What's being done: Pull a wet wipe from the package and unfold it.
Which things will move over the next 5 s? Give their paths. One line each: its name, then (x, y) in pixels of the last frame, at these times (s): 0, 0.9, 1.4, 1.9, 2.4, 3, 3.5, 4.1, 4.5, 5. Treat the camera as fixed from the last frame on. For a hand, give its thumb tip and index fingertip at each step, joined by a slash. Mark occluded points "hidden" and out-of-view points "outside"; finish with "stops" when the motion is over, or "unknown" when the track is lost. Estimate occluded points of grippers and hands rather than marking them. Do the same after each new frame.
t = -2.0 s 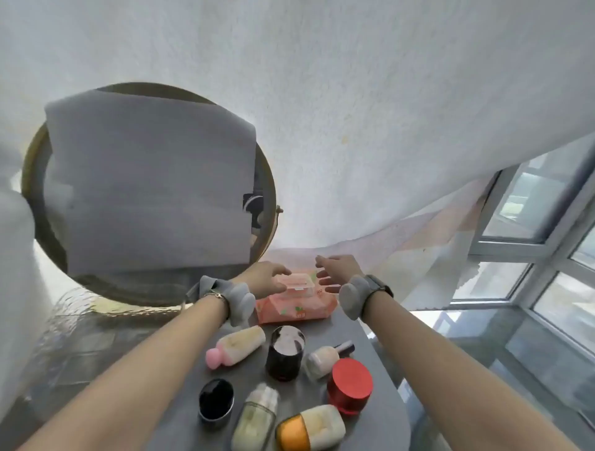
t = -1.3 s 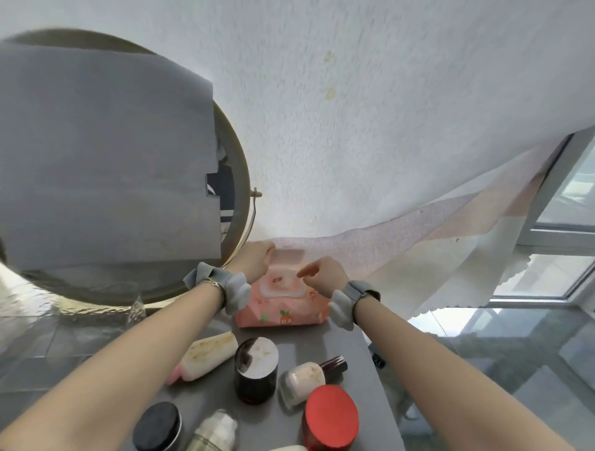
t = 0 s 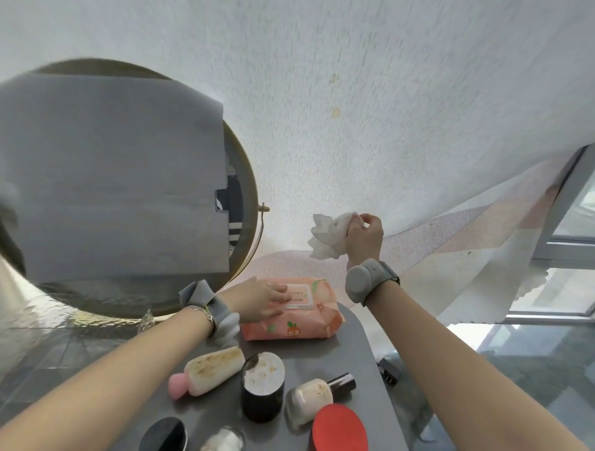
pink wet wipe package: (293, 311) (247, 332) stops
white wet wipe: (330, 235) (265, 213) (150, 214) (78, 228) (91, 230) (122, 247) (137, 232) (132, 238) (130, 239) (136, 241)
left hand: (284, 306)/(293, 294) (225, 185)/(263, 205) (114, 198)/(130, 193) (34, 190)/(78, 179) (65, 175)/(84, 182) (78, 222)/(82, 204) (81, 206)/(103, 206) (94, 231)/(94, 236) (76, 232)/(93, 233) (120, 218)/(103, 213)
right hand: (358, 216)/(357, 215) (284, 184)/(279, 188) (181, 193)/(165, 211) (65, 214)/(115, 242) (144, 203)/(141, 205) (161, 225)/(169, 209) (179, 201)/(203, 196) (167, 227)/(177, 233) (154, 239)/(157, 238) (146, 237)/(173, 240)

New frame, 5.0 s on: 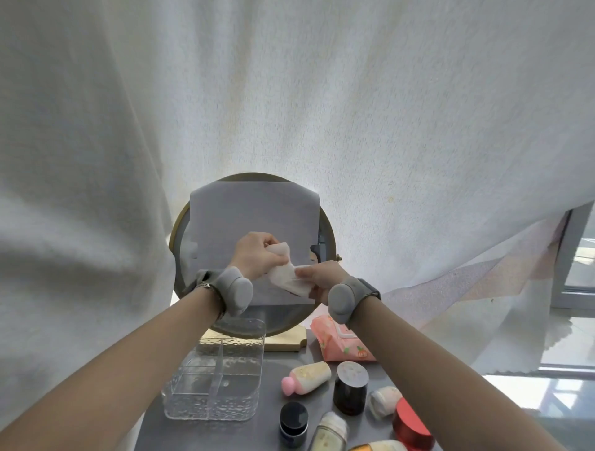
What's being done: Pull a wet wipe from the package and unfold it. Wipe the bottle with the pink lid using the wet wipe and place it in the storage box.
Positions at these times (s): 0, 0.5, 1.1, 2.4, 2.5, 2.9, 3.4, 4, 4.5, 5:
white wet wipe: (289, 273) (311, 281) (341, 312) (321, 285) (309, 297) (285, 290) (311, 259) (311, 246) (279, 293) (292, 262)
bottle with pink lid: (308, 378) (308, 378) (310, 376) (276, 277) (273, 274) (275, 266) (270, 267) (280, 271) (276, 264) (279, 278)
left hand: (290, 259)/(282, 256) (310, 306)/(322, 284) (298, 378)/(296, 358) (268, 249)/(277, 242) (266, 245)/(276, 239) (274, 247)/(284, 242) (266, 237)/(276, 234) (275, 240)/(289, 237) (276, 242)/(284, 238) (281, 247)/(287, 240)
right hand: (292, 272)/(299, 275) (306, 274)/(296, 282) (348, 316)/(341, 311) (315, 281)/(313, 277) (302, 293)/(304, 290) (274, 284)/(287, 274) (308, 255)/(306, 255) (311, 238)/(305, 245) (269, 286)/(287, 274) (289, 246)/(282, 259)

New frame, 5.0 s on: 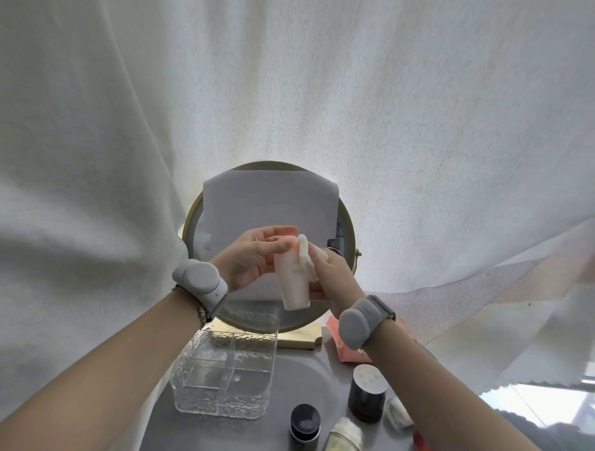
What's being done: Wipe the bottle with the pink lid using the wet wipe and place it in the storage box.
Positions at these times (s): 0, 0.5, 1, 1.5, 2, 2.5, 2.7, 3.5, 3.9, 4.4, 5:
white wet wipe: (306, 257) (283, 295) (303, 268) (321, 259) (326, 266) (297, 257) (301, 269) (300, 305) (310, 308) (318, 305) (352, 319)
bottle with pink lid: (291, 274) (283, 257) (279, 250) (289, 241) (292, 256) (284, 266) (277, 260) (217, 307) (211, 332) (210, 340) (210, 340)
left hand: (294, 241)/(301, 233) (282, 230)/(287, 222) (270, 220)/(280, 212) (262, 228)/(266, 216) (273, 240)/(282, 213) (278, 237)/(292, 217) (266, 230)/(276, 214) (231, 298)/(219, 290) (226, 321)/(213, 312) (230, 311)/(216, 305) outside/(336, 393)
right hand: (303, 240)/(296, 254) (277, 280)/(273, 270) (299, 256)/(283, 258) (321, 250)/(310, 247) (323, 254)/(307, 246) (291, 249)/(280, 255) (292, 271)/(284, 265) (297, 302)/(293, 297) (307, 304)/(302, 303) (317, 304)/(310, 305) (349, 317)/(347, 311)

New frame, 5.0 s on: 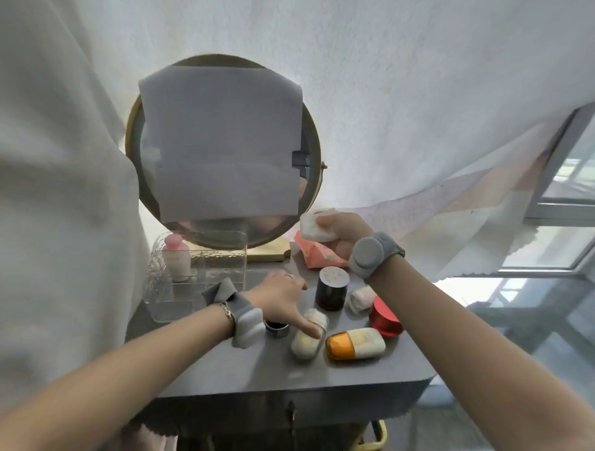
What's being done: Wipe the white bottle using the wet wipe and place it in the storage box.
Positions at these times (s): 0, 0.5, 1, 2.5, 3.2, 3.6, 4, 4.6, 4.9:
white wet wipe: (317, 225) (342, 246) (352, 216) (284, 160) (272, 159) (297, 158) (258, 183) (260, 168) (290, 153)
white roll-on bottle: (309, 335) (310, 333) (300, 239) (256, 176) (261, 181) (262, 155) (260, 152) (247, 157) (253, 168)
left hand: (318, 334)/(304, 290) (322, 352)/(308, 311) (308, 261)/(293, 224) (274, 198)/(248, 149) (279, 197)/(257, 141) (267, 170)/(259, 155) (249, 155)/(275, 164) (240, 150)/(267, 164) (239, 154)/(265, 177)
right hand: (314, 223)/(312, 219) (342, 244)/(342, 237) (348, 212)/(349, 209) (280, 151)/(284, 148) (265, 149)/(274, 149) (289, 142)/(276, 149) (248, 172)/(263, 167) (256, 161)/(264, 156) (286, 145)/(291, 151)

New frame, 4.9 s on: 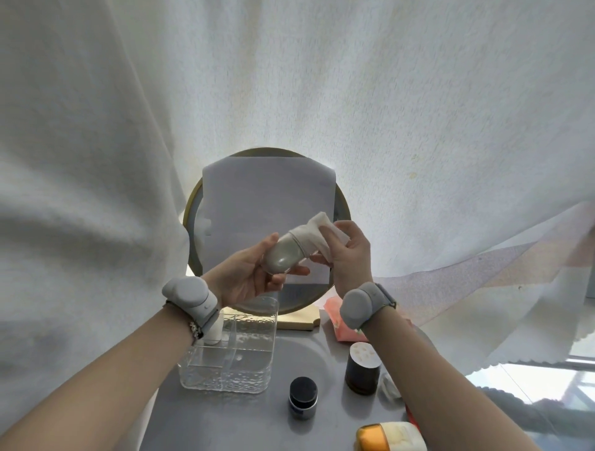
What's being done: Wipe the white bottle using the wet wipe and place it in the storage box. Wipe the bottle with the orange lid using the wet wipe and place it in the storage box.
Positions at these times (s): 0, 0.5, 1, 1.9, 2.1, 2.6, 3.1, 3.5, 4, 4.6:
white wet wipe: (324, 232) (319, 270) (318, 279) (326, 282) (329, 280) (371, 311) (396, 305) (339, 265) (303, 239) (302, 256)
white roll-on bottle: (291, 248) (238, 287) (241, 317) (238, 324) stops
bottle with orange lid: (390, 438) (390, 438) (390, 438) (390, 438) (390, 438) (393, 441) (385, 405) (315, 268) (295, 259) (300, 238)
left hand: (279, 234)/(300, 253) (251, 276)/(235, 278) (256, 305)/(236, 299) (262, 301)/(236, 293) (289, 295)/(265, 294) outside/(380, 408) (378, 418)/(376, 393) (332, 292)/(320, 264) (305, 283)/(301, 251) (304, 279)/(309, 247)
right hand: (321, 226)/(325, 230) (317, 265)/(324, 262) (315, 272)/(320, 270) (321, 276)/(327, 273) (324, 274)/(331, 270) (372, 307)/(376, 302) (391, 300)/(395, 299) (335, 260)/(335, 257) (293, 231)/(303, 230) (292, 256)/(304, 248)

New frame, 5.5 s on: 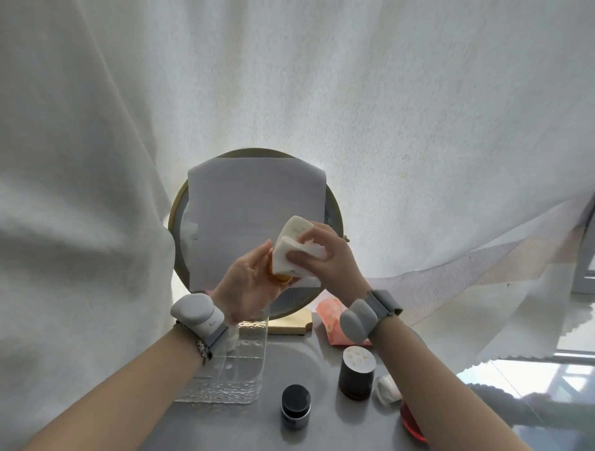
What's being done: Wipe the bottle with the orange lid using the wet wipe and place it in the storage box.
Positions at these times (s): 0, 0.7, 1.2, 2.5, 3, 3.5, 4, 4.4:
white wet wipe: (295, 257) (297, 247) (305, 240) (316, 249) (319, 257) (323, 262) (334, 266) (336, 270)
bottle with orange lid: (290, 245) (287, 258) (289, 256) (255, 292) (246, 269) (255, 302) (256, 319) (255, 328)
left hand: (275, 240)/(305, 248) (309, 269)/(299, 240) (304, 268)/(280, 226) (260, 286)/(247, 279) (255, 262)/(253, 253) (251, 309)/(250, 301) (247, 314)/(260, 316) (248, 317)/(255, 320)
right hand: (284, 253)/(293, 246) (289, 242)/(296, 246) (301, 232)/(310, 230) (314, 243)/(318, 242) (316, 250)/(321, 250) (320, 255)/(324, 254) (331, 259)/(335, 259) (333, 263)/(337, 263)

